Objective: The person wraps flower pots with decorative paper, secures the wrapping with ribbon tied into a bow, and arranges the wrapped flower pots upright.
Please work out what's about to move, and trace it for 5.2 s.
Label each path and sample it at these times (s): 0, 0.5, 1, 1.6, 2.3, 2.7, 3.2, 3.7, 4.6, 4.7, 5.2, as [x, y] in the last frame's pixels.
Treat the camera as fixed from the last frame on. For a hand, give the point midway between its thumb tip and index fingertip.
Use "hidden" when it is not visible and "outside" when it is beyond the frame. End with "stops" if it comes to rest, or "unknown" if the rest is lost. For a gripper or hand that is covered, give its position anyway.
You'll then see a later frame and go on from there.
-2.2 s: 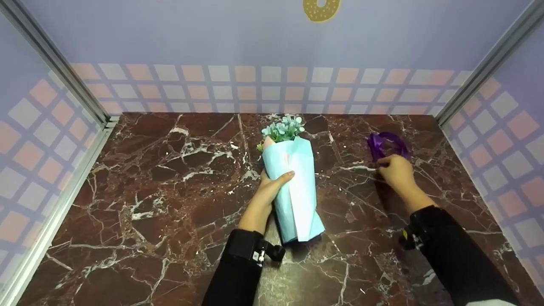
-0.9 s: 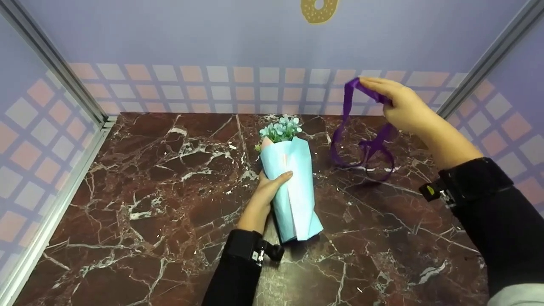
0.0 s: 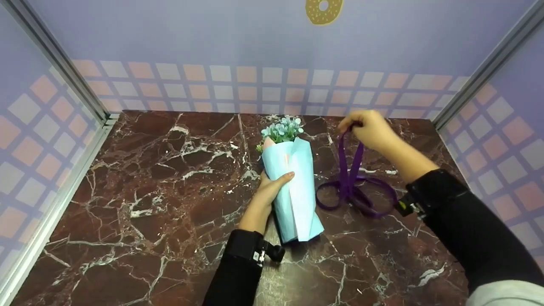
flowers wrapped in light blue paper: hidden [292, 179] [292, 180] [293, 182] [295, 182] [297, 182] [301, 182] [309, 180] [307, 179] stops
purple ribbon: hidden [355, 208] [354, 206] [345, 208] [338, 215] [343, 222] [347, 222] [278, 187] [256, 170] [254, 169] [251, 171]

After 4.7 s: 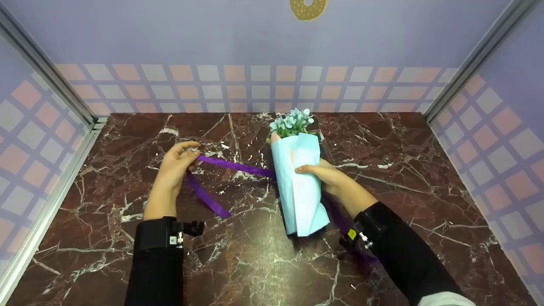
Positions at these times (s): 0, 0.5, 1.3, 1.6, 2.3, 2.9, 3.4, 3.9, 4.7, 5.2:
purple ribbon: [245, 168] [242, 171] [255, 192] [263, 185] [263, 173] [269, 163] [285, 160] [292, 157] [301, 156] [304, 157]
left hand: [198, 145] [190, 147] [248, 158] [260, 184] [254, 163] [267, 151] [286, 148] [277, 147] [286, 152] [289, 159]
right hand: [297, 162] [295, 163] [293, 161] [294, 161] [295, 157] [287, 152] [282, 155] [296, 151] [310, 141] [341, 134]

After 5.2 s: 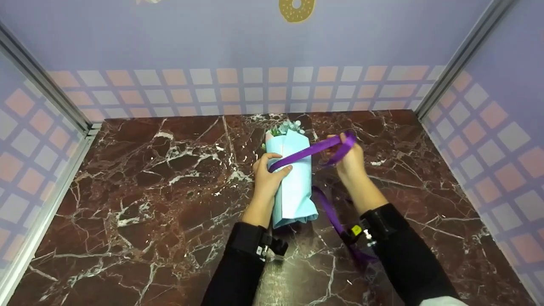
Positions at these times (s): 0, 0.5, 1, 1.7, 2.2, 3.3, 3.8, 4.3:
right hand: [333, 133] [348, 133] [353, 147] [311, 180] [311, 166] [288, 144] [272, 137] [257, 125]

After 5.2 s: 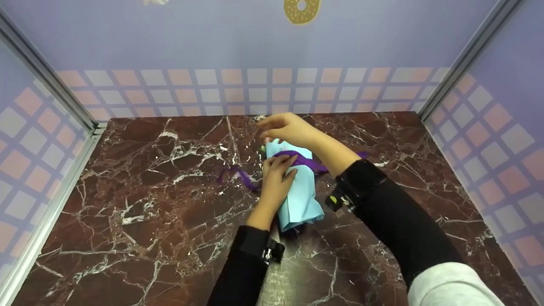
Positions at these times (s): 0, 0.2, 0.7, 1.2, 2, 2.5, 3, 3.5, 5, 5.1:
purple ribbon: hidden [300, 158] [300, 158] [299, 159] [297, 158] [297, 157] [296, 157] [291, 158] [286, 155] [286, 155]

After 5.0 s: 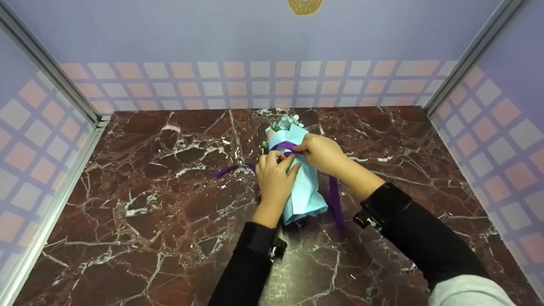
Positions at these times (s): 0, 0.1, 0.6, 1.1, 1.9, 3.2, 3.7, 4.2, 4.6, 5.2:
purple ribbon: [289, 149] [289, 149] [295, 154] [293, 155] [298, 160] [293, 158] stops
left hand: [294, 155] [294, 155] [294, 155] [289, 157] [281, 163] [257, 155] [260, 150] [256, 148] [245, 146] [241, 150]
right hand: [295, 146] [296, 147] [297, 148] [294, 150] [305, 155] [310, 151] [312, 151] stops

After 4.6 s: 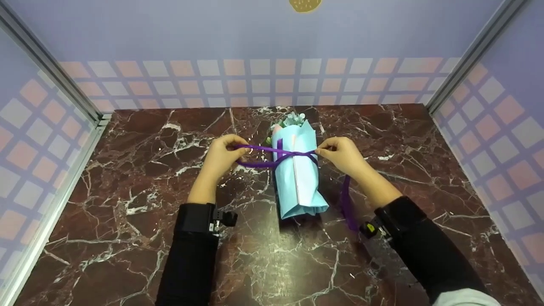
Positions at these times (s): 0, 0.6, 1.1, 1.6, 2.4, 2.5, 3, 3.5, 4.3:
left hand: [245, 145] [240, 148] [277, 152] [281, 155] [274, 153] [274, 155] [271, 161] [269, 165] [267, 168]
right hand: [314, 148] [315, 149] [314, 149] [315, 148] [318, 151] [319, 152] [316, 156] [313, 157] [317, 161]

